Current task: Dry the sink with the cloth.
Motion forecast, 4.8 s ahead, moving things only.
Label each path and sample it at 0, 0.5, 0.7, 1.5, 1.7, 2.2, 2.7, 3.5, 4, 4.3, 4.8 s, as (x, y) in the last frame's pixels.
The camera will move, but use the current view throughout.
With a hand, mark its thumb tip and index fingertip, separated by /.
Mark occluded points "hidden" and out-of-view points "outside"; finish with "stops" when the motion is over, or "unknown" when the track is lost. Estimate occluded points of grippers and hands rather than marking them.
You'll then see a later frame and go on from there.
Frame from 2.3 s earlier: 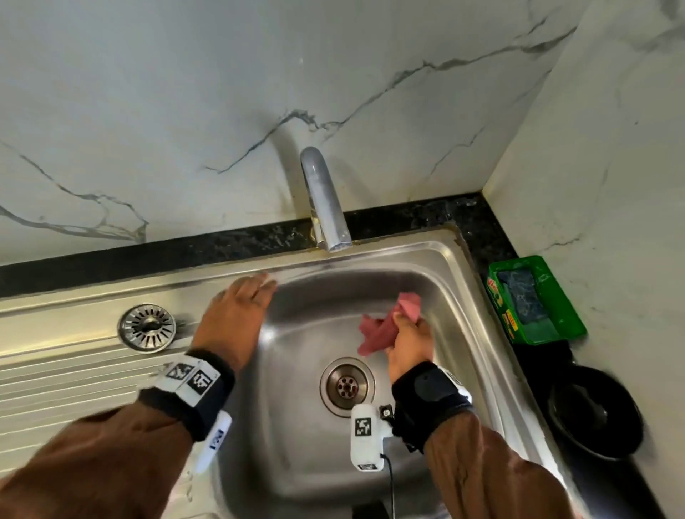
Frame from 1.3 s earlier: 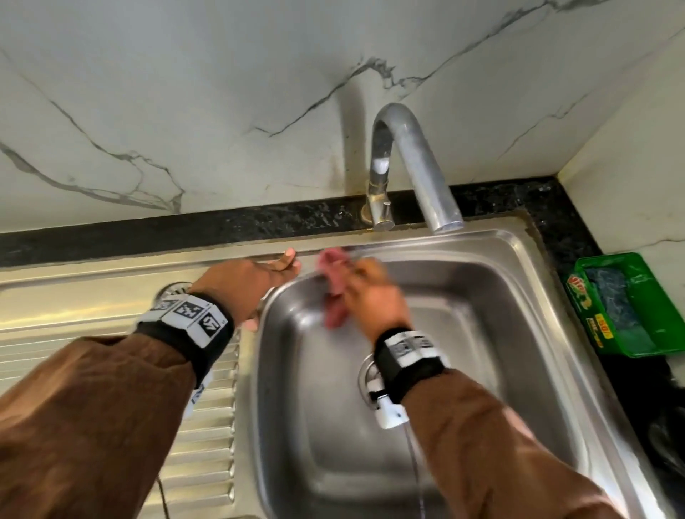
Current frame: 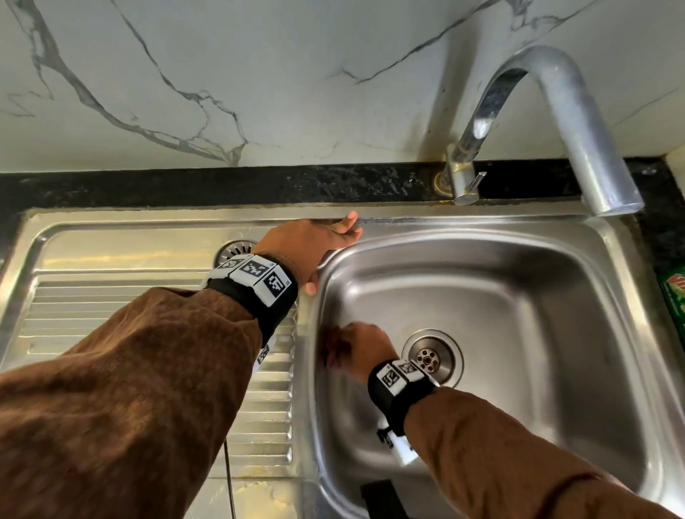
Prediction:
pink cloth: (333, 347) (337, 295) (334, 327) (365, 294) (340, 357) hidden hidden (483, 467) (377, 318) (417, 430) (378, 328)
left hand: (300, 276)/(360, 225) (305, 268)/(362, 224) (311, 262)/(363, 225) (314, 258)/(362, 227) (348, 252)/(369, 226) (343, 259)/(367, 230) (310, 272)/(363, 224) (354, 373)/(366, 345) (349, 392)/(357, 363) (376, 398)/(377, 371) (386, 384)/(393, 358)
right hand: (337, 350)/(332, 345) (334, 308)/(339, 294) (338, 336)/(342, 324) (369, 307)/(359, 296) (345, 371)/(333, 369) unknown

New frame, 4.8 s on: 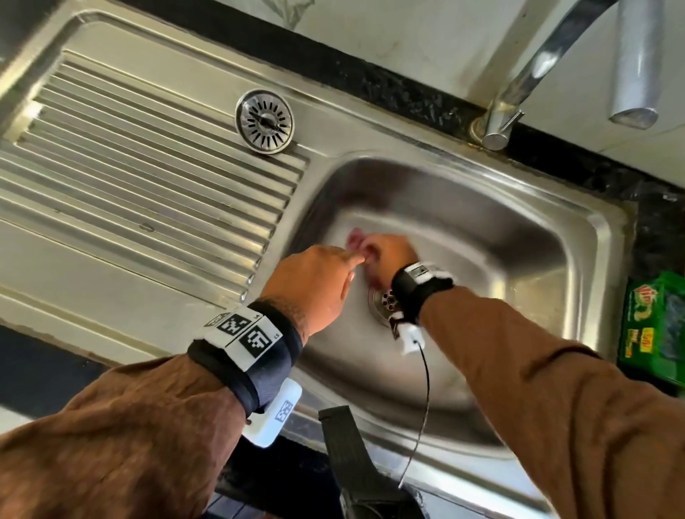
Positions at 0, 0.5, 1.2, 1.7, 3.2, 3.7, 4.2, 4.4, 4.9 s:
pink cloth: (362, 248) (425, 245) (319, 235) (262, 166) (108, 276) (166, 363) (217, 477) outside (478, 502)
left hand: (352, 271)/(367, 256) (316, 270)/(328, 261) (289, 267)/(324, 276) (235, 274)/(261, 278) outside/(13, 272) (198, 255)/(217, 263) (258, 329)/(276, 346) (286, 362)/(305, 378) (354, 464)/(375, 491)
right hand: (373, 258)/(368, 256) (439, 245)/(443, 239) (327, 257)/(314, 244) (270, 196)/(256, 190) (138, 262)/(112, 267) (204, 386)/(175, 379) (254, 485)/(242, 487) outside outside

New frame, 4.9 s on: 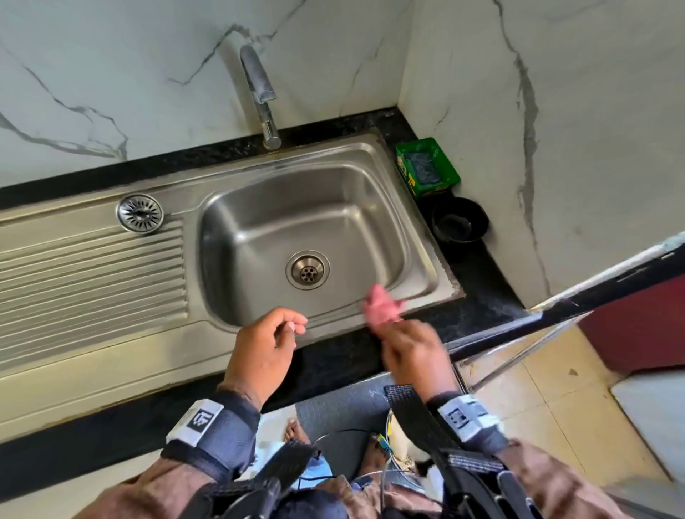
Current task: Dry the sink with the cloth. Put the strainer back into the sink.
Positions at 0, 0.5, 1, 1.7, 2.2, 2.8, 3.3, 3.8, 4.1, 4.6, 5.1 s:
pink cloth: (381, 308) (447, 285) (333, 313) (286, 269) (430, 258) (469, 275) hidden hidden hidden (445, 244) (445, 244)
round metal sink strainer: (140, 213) (140, 213) (140, 213) (140, 213) (140, 213) (140, 213) (140, 213) (133, 215) (178, 194) (308, 255) (307, 272)
left hand: (289, 325)/(305, 326) (287, 345)/(303, 344) (294, 338)/(309, 337) (279, 252)/(287, 256) (440, 268)/(423, 266) (422, 265)/(426, 258) (188, 241)/(193, 227) (123, 261)/(125, 249) (175, 243)/(180, 228) (258, 230)/(264, 223) (254, 236)/(261, 230)
right hand: (388, 351)/(376, 333) (473, 322)/(455, 306) (349, 341)/(333, 331) (282, 267)/(290, 245) (460, 267)/(462, 265) (481, 264)/(471, 255) (226, 212)/(216, 213) (139, 216)/(128, 213) (179, 196)/(170, 185) (310, 255)/(309, 252) (305, 271)/(308, 269)

